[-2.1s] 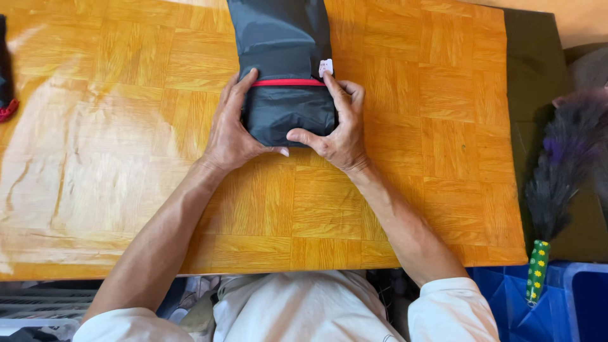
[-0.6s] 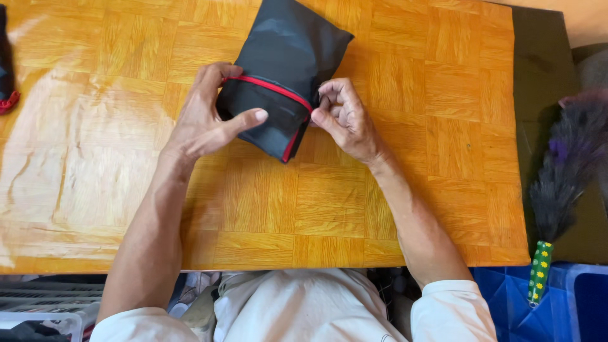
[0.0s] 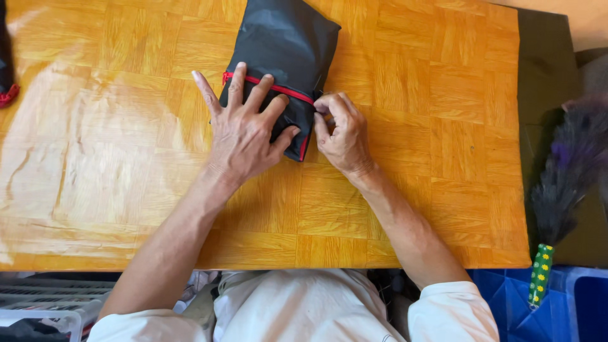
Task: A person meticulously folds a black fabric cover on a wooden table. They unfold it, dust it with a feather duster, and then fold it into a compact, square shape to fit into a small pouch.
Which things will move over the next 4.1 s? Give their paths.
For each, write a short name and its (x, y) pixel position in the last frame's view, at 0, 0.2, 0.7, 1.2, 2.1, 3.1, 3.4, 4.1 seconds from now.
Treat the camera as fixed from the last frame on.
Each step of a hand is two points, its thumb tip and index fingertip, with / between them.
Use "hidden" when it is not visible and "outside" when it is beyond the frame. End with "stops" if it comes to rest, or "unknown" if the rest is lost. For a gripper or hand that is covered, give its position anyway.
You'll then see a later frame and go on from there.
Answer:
black pouch with red zipper: (285, 48) (282, 49) (285, 52) (285, 55) (311, 70) (279, 49) (320, 46) (290, 67)
folded black fabric cover: (283, 122) (290, 122) (280, 119) (275, 124) (309, 151) (316, 150) (368, 129) (342, 112)
left hand: (295, 127)/(281, 106) (301, 128)/(285, 104) (297, 129)/(290, 115) (273, 105)/(238, 69) (295, 144)/(273, 103) (295, 102)/(283, 96) (295, 112)/(269, 94) (289, 116)/(293, 109)
right hand: (321, 112)/(318, 108) (317, 110)/(322, 109) (316, 117)/(315, 110) (320, 86)/(327, 89) (324, 137)/(341, 108) (327, 127)/(358, 97) (349, 118)/(373, 107) (311, 126)/(306, 124)

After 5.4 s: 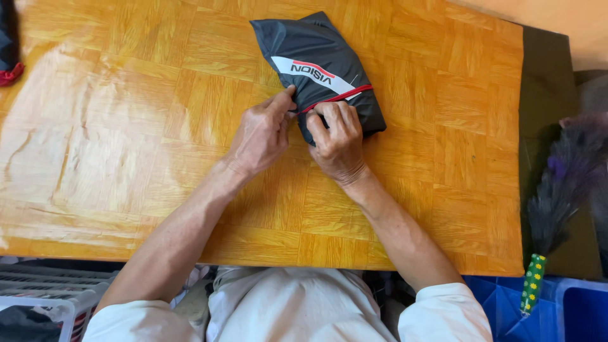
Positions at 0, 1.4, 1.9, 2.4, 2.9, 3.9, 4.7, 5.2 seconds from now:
black pouch with red zipper: (312, 60) (311, 53) (308, 55) (304, 57) (299, 57) (291, 51) (303, 65) (310, 65)
folded black fabric cover: (361, 114) (330, 123) (327, 115) (348, 117) (309, 130) (340, 120) (317, 131) (332, 131)
left hand: (289, 111)/(298, 91) (287, 105)/(311, 91) (277, 92)/(286, 88) (297, 92)/(266, 83) (285, 97)/(276, 69) (304, 94)/(258, 60) (281, 97)/(297, 100) (300, 100)/(311, 101)
right hand: (311, 113)/(310, 116) (324, 121)/(316, 113) (317, 122)/(306, 116) (305, 123)/(301, 113) (335, 110)/(350, 74) (348, 109)/(347, 105) (325, 128)/(308, 118) (306, 132)/(323, 108)

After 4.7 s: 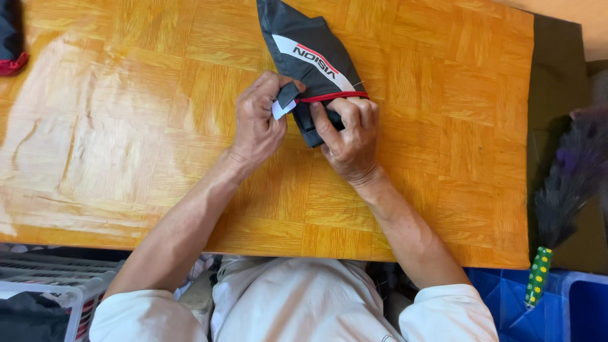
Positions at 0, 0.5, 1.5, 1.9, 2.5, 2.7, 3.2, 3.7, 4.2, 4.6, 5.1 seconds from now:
black pouch with red zipper: (308, 53) (314, 53) (303, 52) (312, 50) (323, 54) (329, 53) (328, 47) (303, 53) (322, 51) (337, 45) (311, 50)
folded black fabric cover: (321, 121) (336, 120) (332, 114) (363, 102) (356, 111) (377, 101) (356, 105) (361, 90) (330, 115) (330, 108) (319, 115)
left hand: (285, 86)/(301, 89) (304, 88)/(315, 90) (309, 91)/(318, 97) (309, 91)/(314, 100) (325, 125)/(304, 115) (328, 112)/(324, 103) (302, 96)/(301, 95) (313, 115)/(308, 115) (307, 99)/(301, 68) (331, 113)/(295, 53) (342, 137)/(337, 86)
right hand: (329, 117)/(312, 107) (310, 121)/(327, 96) (324, 129)/(330, 120) (323, 116)/(322, 120) (366, 84)/(386, 75) (361, 103)/(394, 80) (324, 110)/(320, 107) (339, 102)/(330, 108) (361, 93)/(380, 64) (382, 83)/(386, 75) (350, 115)/(348, 102)

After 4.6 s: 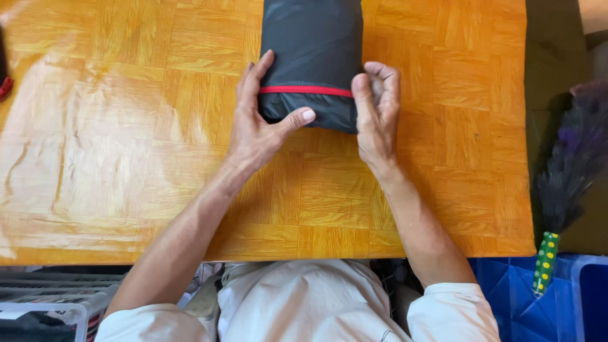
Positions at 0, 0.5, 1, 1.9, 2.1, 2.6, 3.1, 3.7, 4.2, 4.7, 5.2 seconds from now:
black pouch with red zipper: (312, 43) (287, 50) (289, 49) (295, 61) (298, 58) (298, 55) (313, 51) (328, 50) (330, 54) (322, 52) (312, 52)
folded black fabric cover: (312, 108) (301, 116) (303, 118) (290, 114) (300, 118) (293, 117) (302, 109) (309, 109) (307, 107) (319, 110) (319, 112)
left hand: (311, 114)/(270, 55) (327, 136)/(316, 85) (331, 144)/(318, 81) (325, 132)/(321, 86) (326, 137)/(311, 98) (314, 133)/(299, 99) (292, 108)/(271, 73) (281, 103)/(288, 100) (282, 104)/(286, 98) (280, 111)/(282, 101) (274, 114)/(277, 105)
right hand: (361, 78)/(367, 69) (335, 112)/(331, 99) (337, 106)/(334, 100) (342, 120)/(336, 126) (324, 129)/(336, 114) (327, 105)/(331, 100) (305, 127)/(324, 91) (293, 117)/(313, 96) (301, 117)/(309, 95) (300, 122)/(328, 78) (307, 130)/(342, 90)

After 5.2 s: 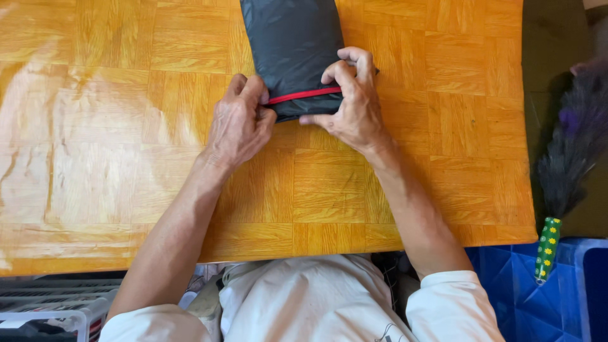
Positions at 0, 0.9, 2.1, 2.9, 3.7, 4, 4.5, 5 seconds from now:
black pouch with red zipper: (295, 46) (301, 55) (301, 55) (311, 75) (313, 96) (310, 113) (302, 104) (294, 50)
folded black fabric cover: (306, 107) (289, 119) (303, 120) (299, 139) (316, 164) (312, 183) (305, 169) (320, 114)
left hand: (260, 111)/(262, 102) (250, 91)/(241, 80) (280, 109)/(284, 111) (298, 126)/(286, 101) (304, 126)/(262, 61) (300, 112)/(287, 97) (281, 96)/(252, 59) (289, 111)/(288, 84)
right hand: (296, 126)/(329, 83) (283, 140)/(301, 87) (321, 102)/(325, 87) (312, 146)/(313, 93) (352, 75)/(370, 58) (341, 71)/(328, 85) (337, 92)/(348, 61) (302, 121)/(324, 61)

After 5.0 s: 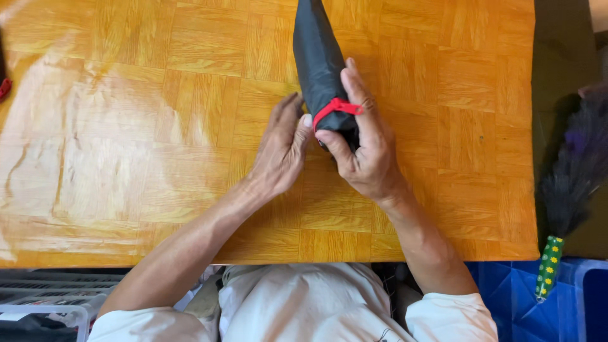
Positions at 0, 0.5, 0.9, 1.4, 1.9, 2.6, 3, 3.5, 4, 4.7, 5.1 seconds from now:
black pouch with red zipper: (319, 62) (335, 69) (335, 71) (335, 70) (333, 73) (307, 80) (322, 80) (318, 116) (319, 107) (305, 105) (306, 93)
folded black fabric cover: (339, 125) (347, 130) (341, 132) (328, 130) (333, 130) (313, 142) (325, 158) (325, 190) (321, 179) hidden hidden
left hand: (308, 119)/(306, 92) (306, 120)/(304, 103) (297, 133)/(294, 131) (290, 131)/(292, 118) (286, 135)/(290, 134) (295, 96)/(286, 89) (318, 119)/(307, 102) (302, 113)/(293, 100) (305, 99)/(291, 77) (353, 142)/(351, 144) (355, 118)/(355, 126)
right hand: (321, 131)/(347, 73) (297, 142)/(323, 121) (306, 144)/(316, 117) (301, 134)/(320, 116) (303, 113)/(323, 116) (337, 101)/(359, 59) (372, 80)/(369, 66) (345, 81)/(346, 93) (337, 84)/(347, 81) (366, 157)/(366, 153) (363, 147)/(380, 135)

